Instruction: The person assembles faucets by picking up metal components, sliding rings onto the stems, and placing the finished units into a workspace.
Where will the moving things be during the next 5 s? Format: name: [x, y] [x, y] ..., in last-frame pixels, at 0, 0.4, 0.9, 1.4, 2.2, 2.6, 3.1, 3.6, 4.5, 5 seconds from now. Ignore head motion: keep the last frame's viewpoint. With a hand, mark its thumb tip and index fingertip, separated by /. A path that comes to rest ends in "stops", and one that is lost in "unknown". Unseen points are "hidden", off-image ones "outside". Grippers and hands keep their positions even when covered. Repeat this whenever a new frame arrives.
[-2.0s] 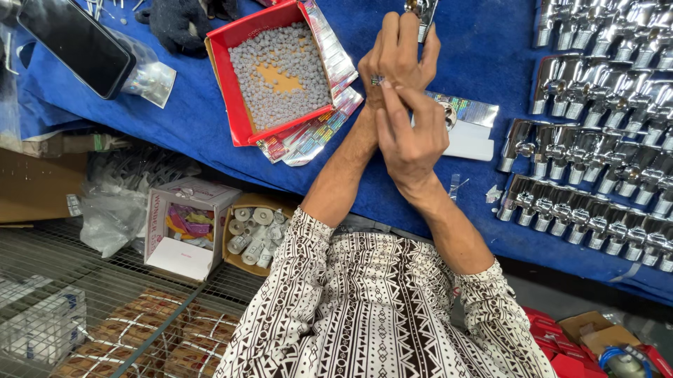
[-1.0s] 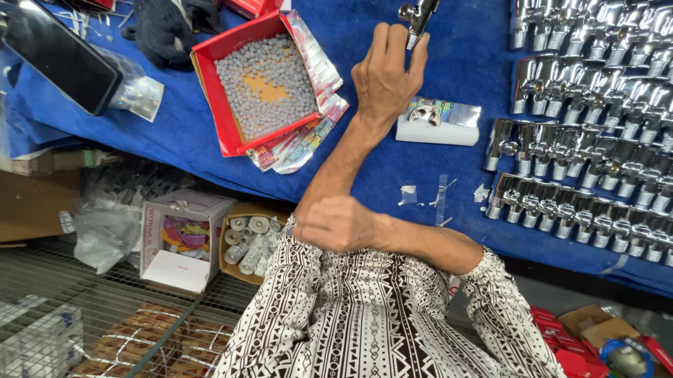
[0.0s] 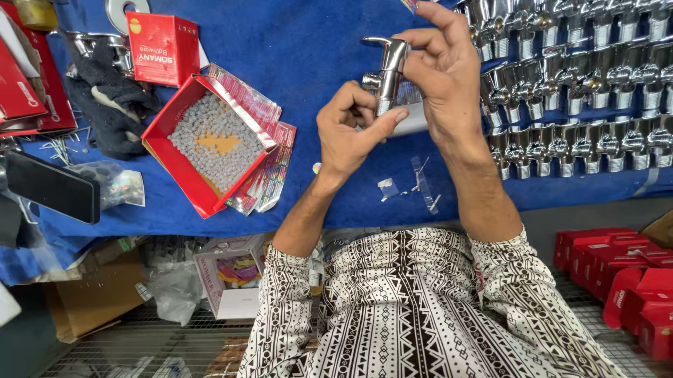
chrome faucet valve: [390, 71] [388, 68] [394, 79] [415, 83] [367, 48] [374, 51] [371, 46] [366, 47] [371, 49] [358, 46]
holographic sticker strip: [410, 6] hidden hidden hidden [370, 77] [372, 75] [367, 70] [378, 77] [366, 73] [352, 69]
left hand: [400, 114]/[374, 112] [367, 97]/[387, 107] [370, 102]/[403, 124] [410, 113]/[434, 100] [361, 88]/[367, 68] [364, 89]/[372, 73] [361, 84]/[372, 72] [353, 81]/[367, 72] [360, 90]/[368, 80] [353, 86]/[359, 75]
right hand: [402, 59]/[421, 7] [428, 50]/outside [426, 52]/outside [434, 39]/outside [397, 96]/[388, 74] [393, 92]/[386, 73] [389, 88]/[383, 65] [402, 91]/[394, 79] [388, 90]/[377, 72] [374, 91]/[369, 60]

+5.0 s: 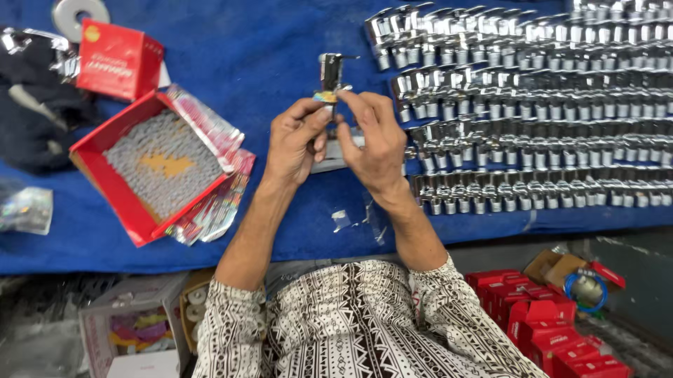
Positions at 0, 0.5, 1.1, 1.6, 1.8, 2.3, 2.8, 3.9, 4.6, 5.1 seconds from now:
chrome faucet valve: [330, 79] [331, 75] [330, 80] [348, 89] [356, 91] [351, 93] [442, 66] outside hidden hidden
holographic sticker strip: [326, 98] [320, 93] [324, 96] [342, 101] [343, 103] [347, 107] hidden hidden hidden hidden
left hand: [324, 113]/[329, 104] [318, 111]/[331, 101] [321, 110]/[330, 103] [335, 121]/[339, 109] [340, 123]/[341, 111] [337, 117]/[357, 117] [312, 91]/[322, 89] [315, 84]/[312, 91] [322, 84]/[317, 96] [304, 73]/[287, 61]
right hand: [346, 118]/[346, 91] [347, 125]/[328, 102] [346, 128]/[343, 95] [347, 124]/[330, 99] [349, 126]/[337, 104] [367, 106]/[367, 88] [447, 74]/[453, 60] outside outside outside

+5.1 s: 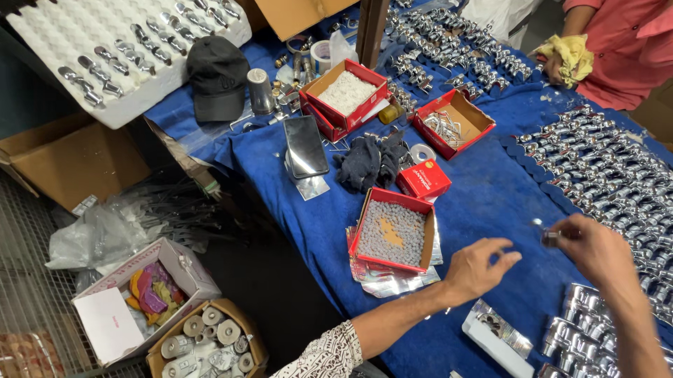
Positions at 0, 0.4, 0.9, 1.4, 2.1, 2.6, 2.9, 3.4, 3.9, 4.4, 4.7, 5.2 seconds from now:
chrome faucet valve: [551, 237] [546, 312] [540, 306] [542, 303] [509, 307] [527, 305] [552, 315] [548, 322] [538, 311] stops
left hand: [518, 259]/[509, 247] [524, 302]/[539, 300] [525, 302]/[534, 293] [526, 280]/[537, 280] [387, 212]/[390, 212] [398, 195]/[394, 192] [524, 242]/[535, 234] [519, 278]/[531, 267] [530, 312]/[543, 301] [533, 311]/[538, 301] [532, 313]/[539, 304] [528, 312]/[543, 311]
right hand: [552, 241]/[555, 235] [546, 327]/[533, 301] [558, 302]/[551, 302] [516, 303]/[540, 289] [490, 306]/[512, 295] [510, 302]/[527, 297] [528, 309]/[554, 304] [538, 312]/[554, 306] [523, 310]/[541, 304] [522, 307]/[539, 301] [522, 307]/[538, 302] [517, 309]/[540, 301]

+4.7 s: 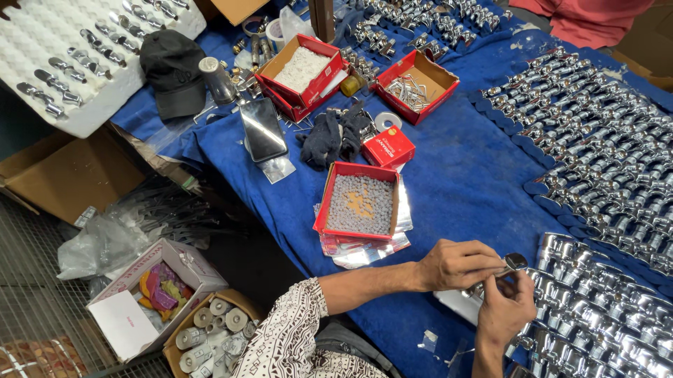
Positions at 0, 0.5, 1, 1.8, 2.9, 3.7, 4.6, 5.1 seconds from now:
chrome faucet valve: [507, 268] [507, 268] [511, 269] [504, 271] [512, 271] [505, 267] [509, 271] [493, 265]
left hand: [494, 272]/[499, 263] [492, 272]/[504, 269] [497, 272]/[511, 268] [495, 271]/[498, 262] [500, 270]/[507, 264] [495, 264]/[506, 261] [492, 252]/[511, 254] [484, 256]/[491, 251]

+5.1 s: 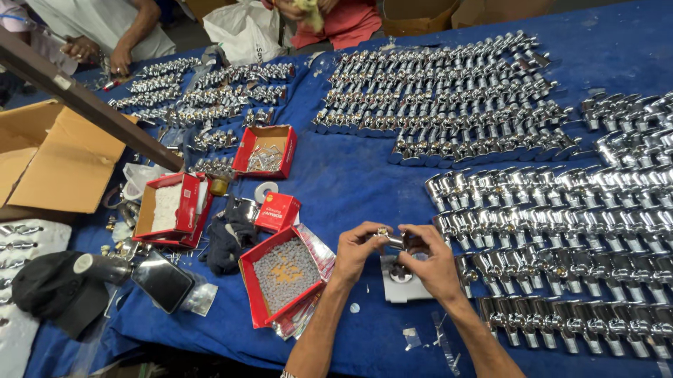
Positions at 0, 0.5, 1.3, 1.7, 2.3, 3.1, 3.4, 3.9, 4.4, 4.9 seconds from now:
chrome faucet valve: [394, 242] [390, 234] [390, 227] [409, 232] [412, 237] [415, 238] [394, 229] [407, 239] [409, 236] [396, 227]
holographic sticker strip: hidden hidden hidden hidden hidden [475, 269] hidden hidden hidden [430, 219]
left hand: [384, 239]/[388, 231] [384, 232]/[385, 222] [381, 236]/[392, 240] [398, 241]/[407, 248] [403, 246]/[407, 255] [401, 249]/[409, 252] [385, 240]/[405, 238] [391, 245]/[415, 250] [399, 254]/[410, 257] [390, 247]/[400, 244]
right hand: [400, 256]/[402, 231] [400, 242]/[403, 225] [435, 245]/[430, 236] [427, 259]/[427, 251] [427, 260]/[427, 258] [480, 271]/[479, 264] [427, 214]/[435, 199] [415, 224]/[431, 204] [424, 220]/[439, 208] [427, 220]/[439, 208]

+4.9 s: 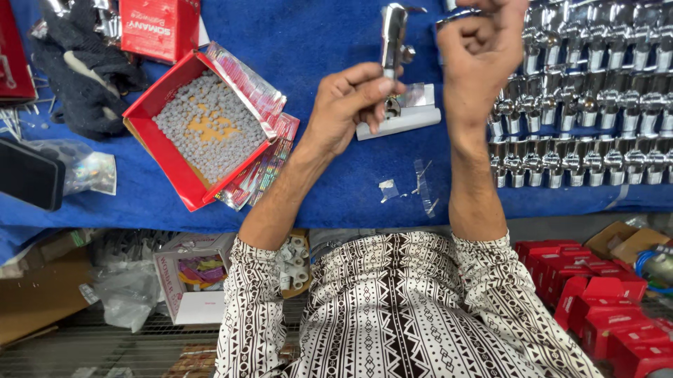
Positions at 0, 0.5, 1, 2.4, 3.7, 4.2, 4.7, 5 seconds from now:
chrome faucet valve: [393, 40] [357, 23] [358, 17] [361, 18] [373, 17] [381, 27] [407, 23] [455, 29]
holographic sticker strip: [454, 17] [400, 32] [368, 41] [360, 34] [370, 21] [377, 44] [405, 39] hidden
left hand: [383, 83]/[396, 72] [365, 63]/[359, 51] [364, 62]/[361, 49] [360, 55]/[363, 46] [359, 57]/[370, 45] [367, 57]/[387, 64] [377, 64]/[386, 50] [345, 36]/[359, 41]
right hand: [448, 18]/outside [425, 41]/[419, 31] [396, 53]/[384, 42] [390, 57]/[382, 23] [381, 62]/[374, 31] [394, 41]/[405, 18] [419, 25]/[430, 7] [455, 38]/[461, 28]

